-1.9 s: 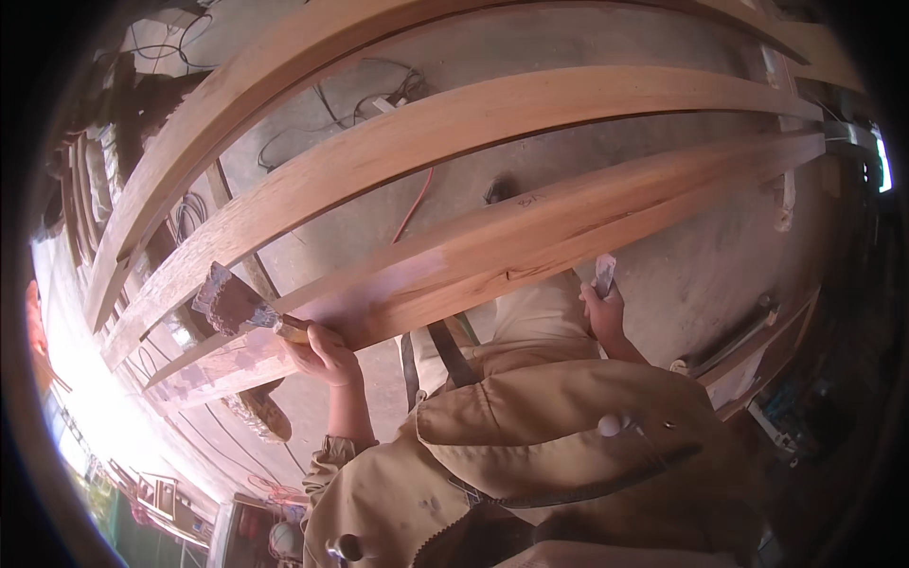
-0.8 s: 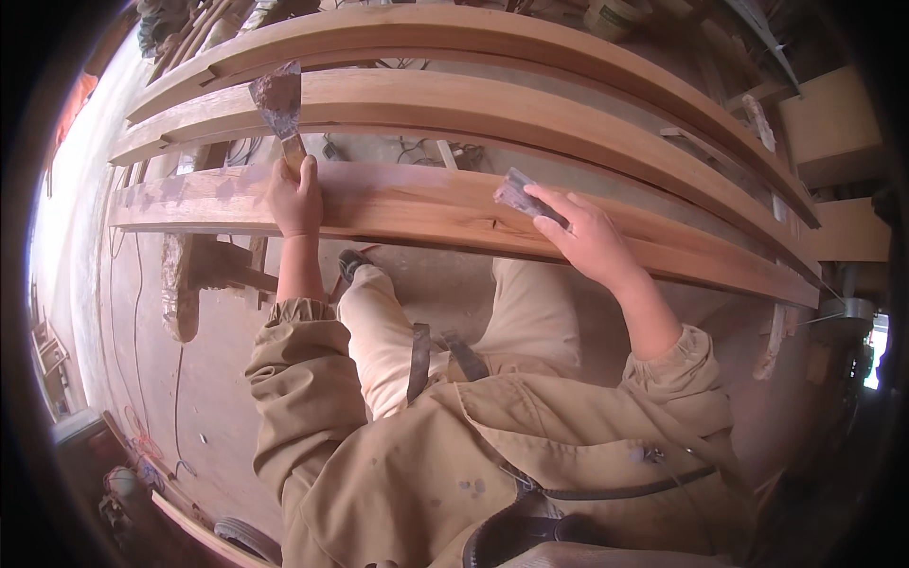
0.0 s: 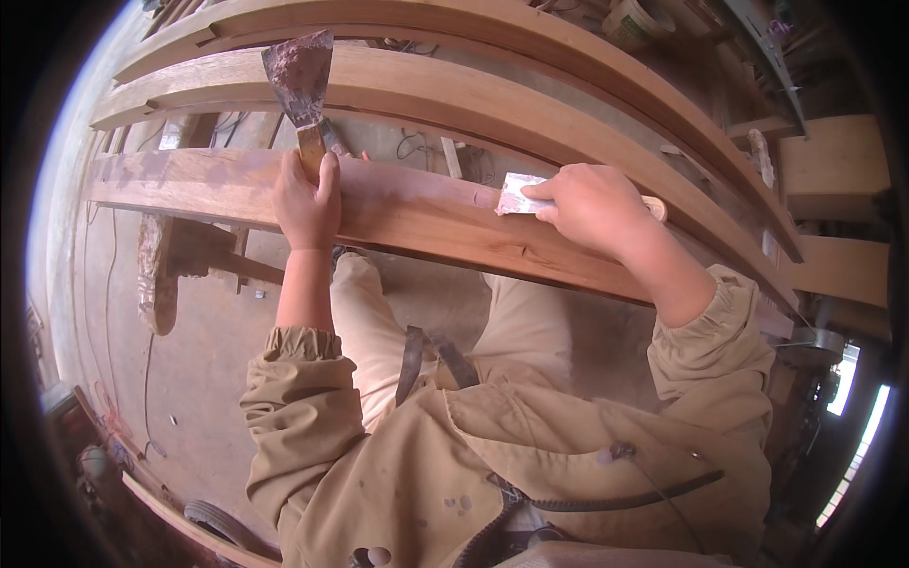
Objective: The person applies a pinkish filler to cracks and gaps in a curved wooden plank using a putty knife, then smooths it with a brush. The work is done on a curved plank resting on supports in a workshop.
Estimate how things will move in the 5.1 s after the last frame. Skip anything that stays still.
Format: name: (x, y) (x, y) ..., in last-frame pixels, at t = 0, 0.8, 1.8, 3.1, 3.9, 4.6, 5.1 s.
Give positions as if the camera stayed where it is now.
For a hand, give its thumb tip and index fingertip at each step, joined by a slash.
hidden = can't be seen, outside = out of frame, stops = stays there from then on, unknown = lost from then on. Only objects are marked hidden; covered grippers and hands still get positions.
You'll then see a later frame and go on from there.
narrow putty knife with wooden handle: (541, 197) (551, 195) (528, 204) (564, 214) (560, 208) (492, 174) (577, 202)
right hand: (540, 210)/(529, 191) (555, 209)/(540, 190) (540, 216)/(525, 203) (573, 230)/(556, 205) (568, 220)/(551, 204) (512, 183)/(497, 178) (584, 227)/(570, 198)

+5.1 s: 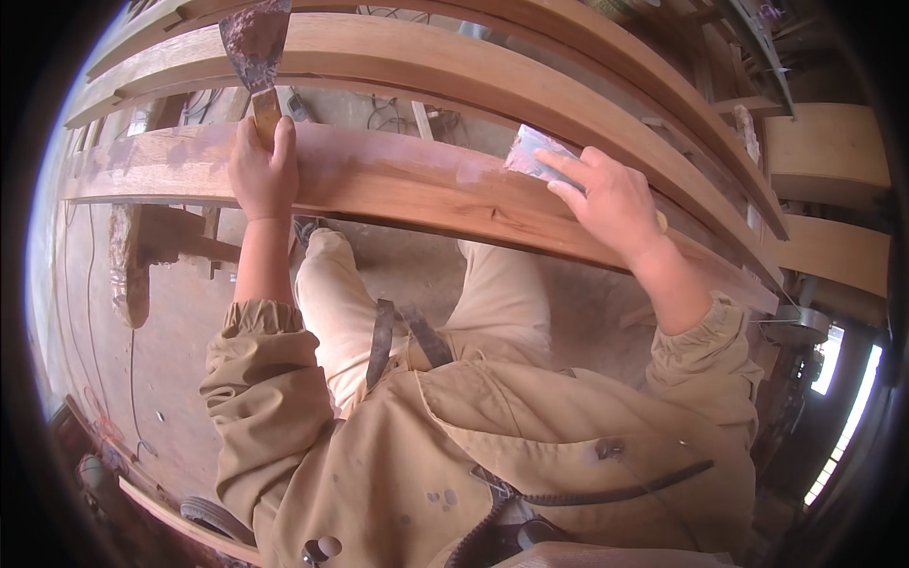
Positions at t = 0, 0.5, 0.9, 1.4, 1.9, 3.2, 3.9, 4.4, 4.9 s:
narrow putty knife with wooden handle: (550, 163) (509, 190) (506, 170) (512, 175) (542, 201) (552, 174) (528, 182) (529, 171) (545, 189)
right hand: (558, 189)/(542, 159) (516, 214)/(500, 181) (523, 190)/(506, 172) (531, 184)/(512, 172) (546, 221)/(532, 194) (563, 179)/(533, 169) (547, 192)/(522, 178) (550, 185)/(526, 172) (556, 209)/(539, 184)

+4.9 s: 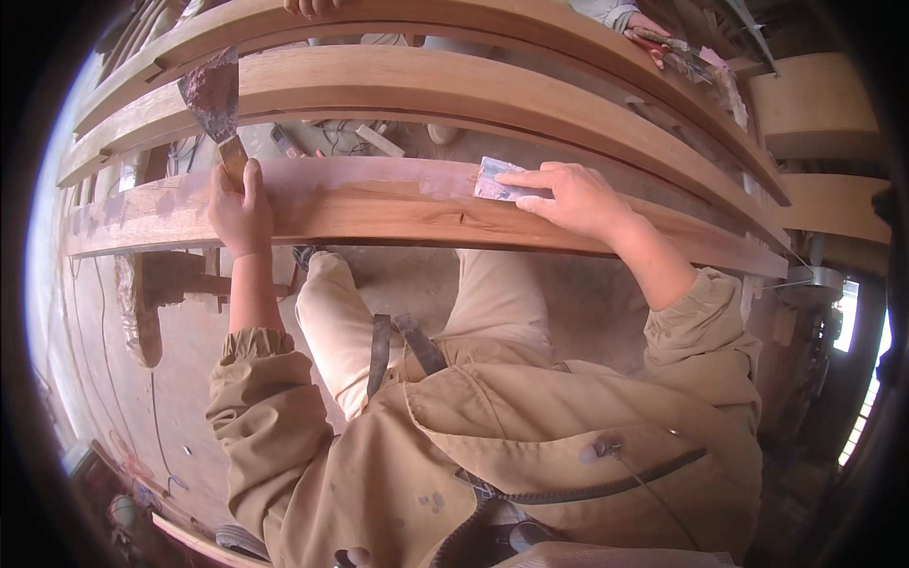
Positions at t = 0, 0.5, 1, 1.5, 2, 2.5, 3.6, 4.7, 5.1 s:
wide scraper loaded with pink filler: (220, 128) (221, 126) (220, 128) (222, 128) (221, 128) (227, 122) (193, 132) (194, 142) (204, 139)
narrow putty knife with wooden handle: (516, 185) (517, 172) (532, 185) (537, 170) (554, 162) (613, 177) (597, 288) (538, 181) (536, 181)
left hand: (251, 160)/(242, 170) (250, 160)/(240, 172) (250, 162)/(239, 173) (251, 161)/(241, 171) (251, 161)/(240, 169) (256, 157)/(244, 166) (226, 159)/(212, 162) (227, 179)/(217, 180) (238, 171)/(229, 181)
right hand: (529, 203)/(510, 180) (534, 180)/(513, 167) (544, 195)/(523, 185) (547, 187)/(525, 167) (560, 172)/(540, 160) (615, 187)/(610, 173) (620, 274)/(583, 265) (524, 183)/(561, 177) (540, 184)/(542, 157)

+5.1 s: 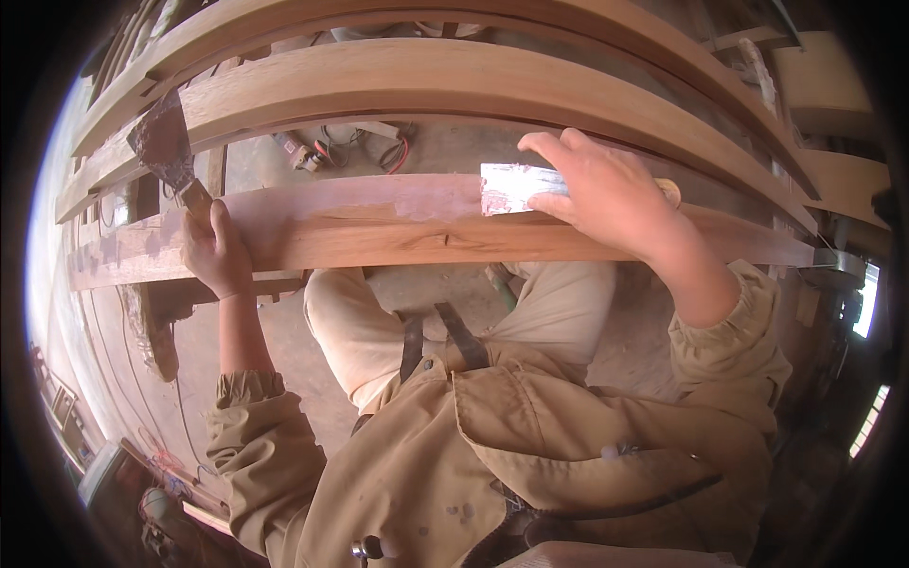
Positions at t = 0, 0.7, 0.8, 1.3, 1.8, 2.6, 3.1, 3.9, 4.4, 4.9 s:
wide scraper loaded with pink filler: (178, 172) (184, 168) (183, 167) (183, 167) (181, 166) (183, 167) (181, 164) (186, 162) (187, 162) (195, 148)
narrow putty knife with wooden handle: (540, 187) (538, 184) (560, 185) (588, 162) (571, 167) (552, 178) (570, 178) (558, 216) (556, 238) (549, 225)
left hand: (217, 199)/(212, 207) (220, 196)/(213, 205) (220, 195)/(213, 204) (219, 193)/(212, 201) (217, 195)/(210, 200) (219, 194)/(212, 201) (219, 194)/(212, 200) (222, 191)/(213, 196) (224, 188)/(216, 195) (230, 179)/(220, 186)
right hand: (543, 192)/(546, 158) (553, 193)/(536, 167) (568, 192)/(553, 170) (600, 174)/(585, 150) (577, 181)/(563, 153) (566, 186)/(548, 163) (578, 182)/(566, 165) (562, 239)/(549, 198) (546, 254)/(542, 211) (537, 241)/(541, 206)

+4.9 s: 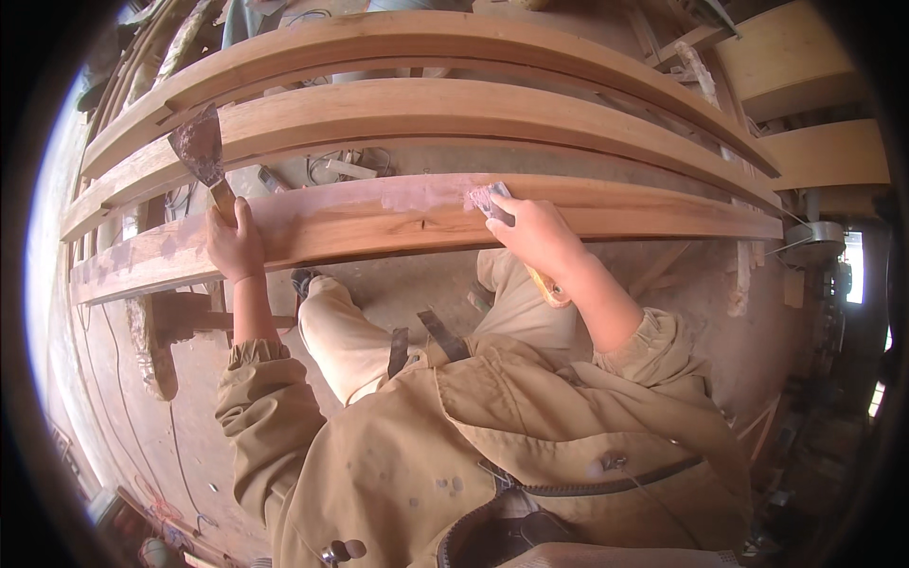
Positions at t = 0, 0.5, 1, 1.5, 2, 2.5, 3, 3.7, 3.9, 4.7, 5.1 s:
narrow putty knife with wooden handle: (503, 214) (494, 227) (517, 186) (515, 180) (514, 175) (534, 172) (523, 171) (537, 170) (501, 185) (533, 189) (527, 179)
right hand: (494, 227)/(495, 202) (502, 248)/(490, 225) (523, 204)/(511, 181) (522, 190)/(510, 176) (522, 183)/(510, 174) (534, 178)/(522, 170) (526, 179)/(511, 166) (537, 177)/(522, 166) (513, 191)/(498, 179) (543, 202)/(531, 182) (537, 187)/(521, 175)

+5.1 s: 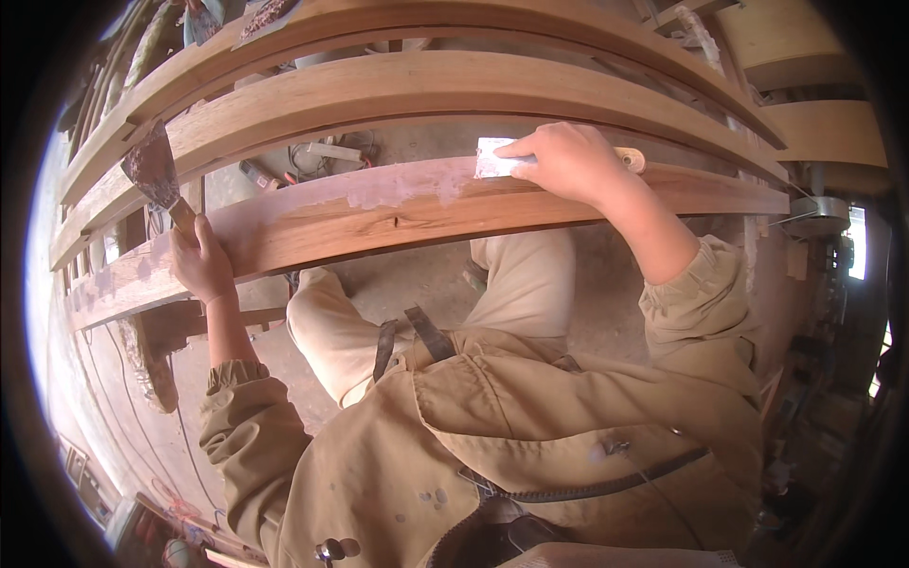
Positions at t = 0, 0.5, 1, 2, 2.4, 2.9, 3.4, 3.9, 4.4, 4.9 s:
wide scraper loaded with pink filler: (166, 193) (167, 195) (167, 196) (422, 253) (413, 257) (399, 255) (374, 240) (281, 169) (308, 145) (307, 144)
narrow putty knife with wooden handle: (516, 159) (536, 147) (517, 147) (469, 240) (477, 258) (516, 186) (538, 179) (536, 157) (523, 149) (524, 158)
left hand: (198, 215)/(192, 225) (200, 216)/(195, 227) (199, 216)/(194, 227) (435, 318)/(430, 302) (425, 320)/(420, 301) (407, 315)/(406, 300) (393, 301)/(386, 283) (318, 209)/(309, 223) (336, 196)/(318, 197) (334, 195)/(316, 199)
right hand: (528, 168)/(509, 154) (536, 158)/(519, 144) (530, 161)/(509, 149) (458, 254)/(470, 205) (468, 279)/(476, 235) (518, 205)/(503, 159) (541, 187)/(525, 159) (536, 169)/(524, 138) (535, 162)/(515, 141) (535, 170)/(518, 151)

